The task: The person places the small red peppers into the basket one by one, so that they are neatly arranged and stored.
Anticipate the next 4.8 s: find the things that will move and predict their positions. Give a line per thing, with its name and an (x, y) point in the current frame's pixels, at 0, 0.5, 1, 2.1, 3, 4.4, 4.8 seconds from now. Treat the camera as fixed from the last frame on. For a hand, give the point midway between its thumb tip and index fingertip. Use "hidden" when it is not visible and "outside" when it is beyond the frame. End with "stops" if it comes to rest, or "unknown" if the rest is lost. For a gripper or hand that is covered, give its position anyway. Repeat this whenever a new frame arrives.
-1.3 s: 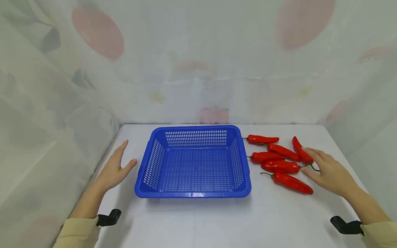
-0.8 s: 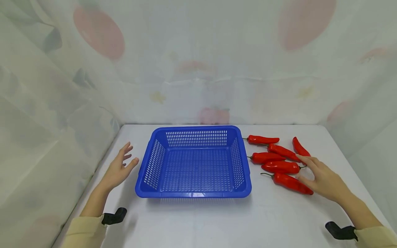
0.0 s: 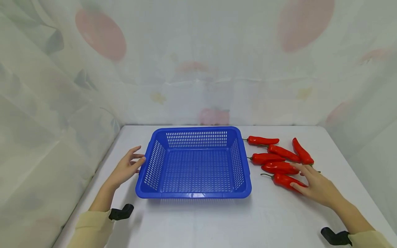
red chili pepper: (289, 183) (289, 183) (287, 182) (288, 183) (288, 171) (269, 147) (260, 143)
right hand: (289, 178) (288, 180) (285, 181) (281, 185) (281, 174) (265, 146) (256, 139)

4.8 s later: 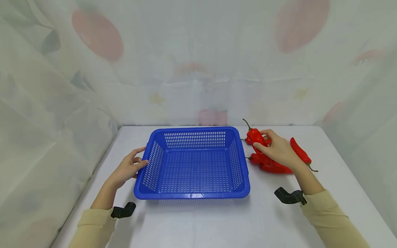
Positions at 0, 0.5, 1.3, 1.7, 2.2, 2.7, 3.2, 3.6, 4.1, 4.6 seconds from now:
red chili pepper: (258, 143) (247, 144) (220, 150) (209, 151) (200, 152) (189, 156) (182, 159) (177, 163) (172, 169) (164, 175)
right hand: (254, 139) (241, 137) (213, 142) (203, 143) (194, 145) (183, 148) (177, 152) (173, 153) (168, 160) (165, 163)

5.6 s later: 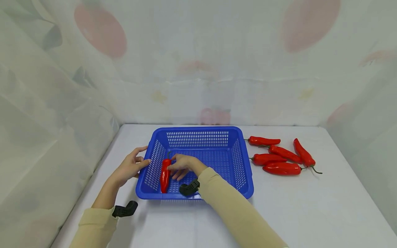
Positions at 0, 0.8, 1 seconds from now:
right hand: (164, 165) (172, 157) (174, 154)

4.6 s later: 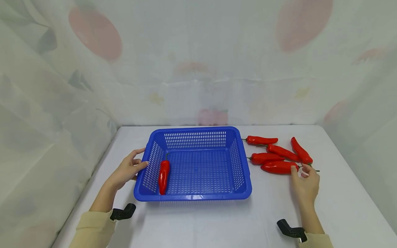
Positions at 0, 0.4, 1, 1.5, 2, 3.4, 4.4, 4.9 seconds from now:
red chili pepper: (280, 167) (280, 168) (279, 168) (281, 170) (282, 172) (287, 174) (291, 175) (291, 175)
right hand: (296, 166) (293, 166) (289, 165) (290, 166) (289, 164) (290, 168) stops

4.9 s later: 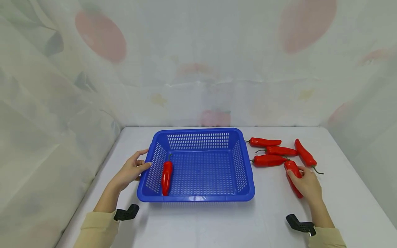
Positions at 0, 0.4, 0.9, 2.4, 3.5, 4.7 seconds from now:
red chili pepper: (294, 177) (294, 177) (295, 177) (291, 172) (271, 151) (246, 141)
right hand: (291, 171) (290, 172) (293, 171) (288, 166) (270, 145) (244, 133)

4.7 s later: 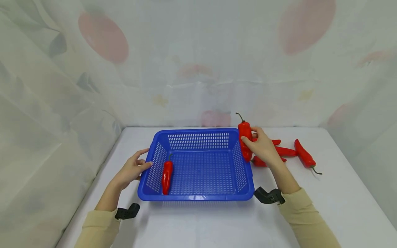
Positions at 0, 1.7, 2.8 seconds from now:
red chili pepper: (246, 141) (207, 148) (190, 157)
right hand: (244, 133) (201, 138) (185, 147)

